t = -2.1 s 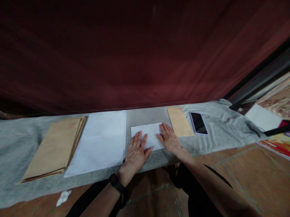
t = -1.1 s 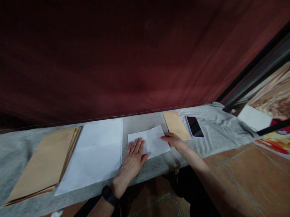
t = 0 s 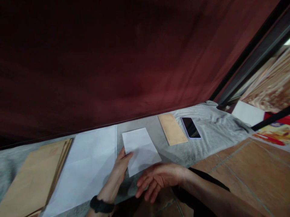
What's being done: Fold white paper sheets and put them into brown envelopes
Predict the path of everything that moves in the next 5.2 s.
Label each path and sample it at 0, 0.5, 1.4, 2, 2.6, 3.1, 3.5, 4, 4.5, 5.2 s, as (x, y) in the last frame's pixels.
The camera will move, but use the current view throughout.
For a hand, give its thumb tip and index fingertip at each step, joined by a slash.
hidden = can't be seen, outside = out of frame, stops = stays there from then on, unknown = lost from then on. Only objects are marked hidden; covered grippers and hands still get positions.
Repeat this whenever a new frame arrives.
folded white paper sheet: (140, 149) (143, 154) (143, 155) (142, 155) (143, 154) (143, 155) (143, 155) (141, 153) (141, 154) (140, 151)
right hand: (146, 174)/(140, 184) (148, 156)/(145, 143) (150, 153)/(148, 142) (147, 163)/(144, 149) (153, 157)/(150, 145) (154, 158)/(150, 145) (154, 156)/(150, 145) (157, 158)/(154, 159) (156, 155)/(158, 158) (152, 146)/(154, 147)

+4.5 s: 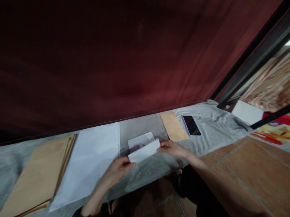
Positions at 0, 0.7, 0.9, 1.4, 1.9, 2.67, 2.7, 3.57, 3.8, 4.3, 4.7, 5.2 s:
left hand: (136, 164)/(134, 168) (131, 153)/(132, 159) (130, 151)/(131, 155) (130, 148)/(129, 152) (130, 148)/(129, 151) (148, 150)/(140, 139) (148, 150)/(139, 140) (144, 151)/(137, 141) (144, 151)/(137, 141) (142, 153)/(137, 141) (139, 152)/(133, 142) (132, 149)/(129, 141)
right hand: (158, 151)/(159, 154) (154, 142)/(155, 144) (153, 140)/(155, 141) (153, 138)/(154, 137) (142, 148)/(142, 138) (145, 149)/(142, 139) (145, 149)/(142, 139) (153, 143)/(153, 134) (156, 140)/(155, 132) (145, 153)/(143, 142) (149, 149)/(149, 138) (151, 148)/(152, 136)

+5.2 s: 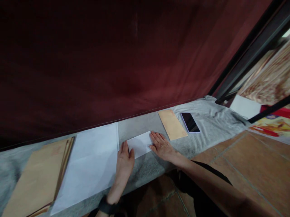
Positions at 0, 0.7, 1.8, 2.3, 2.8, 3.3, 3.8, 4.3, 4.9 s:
left hand: (132, 149)/(128, 141) (134, 142)/(129, 135) (130, 148)/(128, 135) (137, 147)/(135, 137) (149, 151)/(141, 140) (141, 150)/(131, 141) (140, 150)/(132, 141) (153, 156)/(151, 143) (145, 153)/(141, 141)
right hand: (151, 147)/(151, 135) (145, 148)/(141, 137) (156, 139)/(151, 133) (144, 153)/(141, 143) (148, 149)/(144, 139) (151, 146)/(150, 136) (153, 145)/(151, 135) (151, 144)/(149, 136) (148, 148)/(146, 137)

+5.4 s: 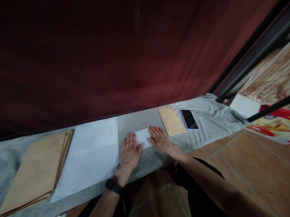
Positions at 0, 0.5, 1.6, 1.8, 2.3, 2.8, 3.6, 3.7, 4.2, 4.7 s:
left hand: (141, 145)/(134, 135) (142, 145)/(134, 135) (140, 145)/(133, 135) (138, 145)/(130, 136) (149, 153)/(147, 141) (152, 160)/(150, 147) (147, 154)/(140, 141) (145, 152)/(138, 139) (140, 145)/(132, 135) (132, 139)/(130, 132)
right hand: (149, 140)/(149, 129) (154, 137)/(152, 128) (151, 142)/(150, 131) (152, 141)/(150, 131) (151, 141)/(148, 133) (145, 143)/(141, 137) (146, 142)/(144, 132) (146, 141)/(145, 132) (150, 143)/(148, 133) (144, 153)/(141, 143)

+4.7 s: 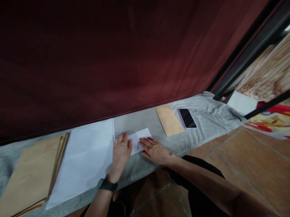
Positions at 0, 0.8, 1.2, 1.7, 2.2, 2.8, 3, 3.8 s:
folded white paper sheet: (138, 141) (138, 142) (136, 140) (140, 129) (139, 135) (142, 139) (143, 139) (145, 139)
right hand: (142, 154)/(139, 144) (141, 153)/(137, 144) (143, 148)/(137, 139) (146, 134)/(144, 139) (151, 132)/(153, 132) (156, 138)/(156, 139) (157, 138)/(156, 139) (159, 139)/(158, 140)

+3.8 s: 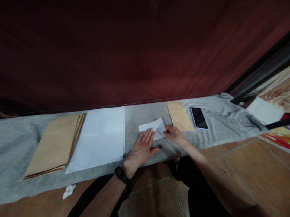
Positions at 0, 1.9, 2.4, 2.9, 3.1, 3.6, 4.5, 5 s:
brown envelope with red stamp: (54, 143) hidden hidden hidden (115, 122) (122, 120) stops
right hand: (166, 133)/(165, 134) (150, 136)/(149, 128) (150, 136)/(149, 128) (149, 136)/(148, 128) (151, 133)/(149, 127) (145, 129)/(145, 129) (141, 129)/(140, 128) (141, 129)/(141, 128)

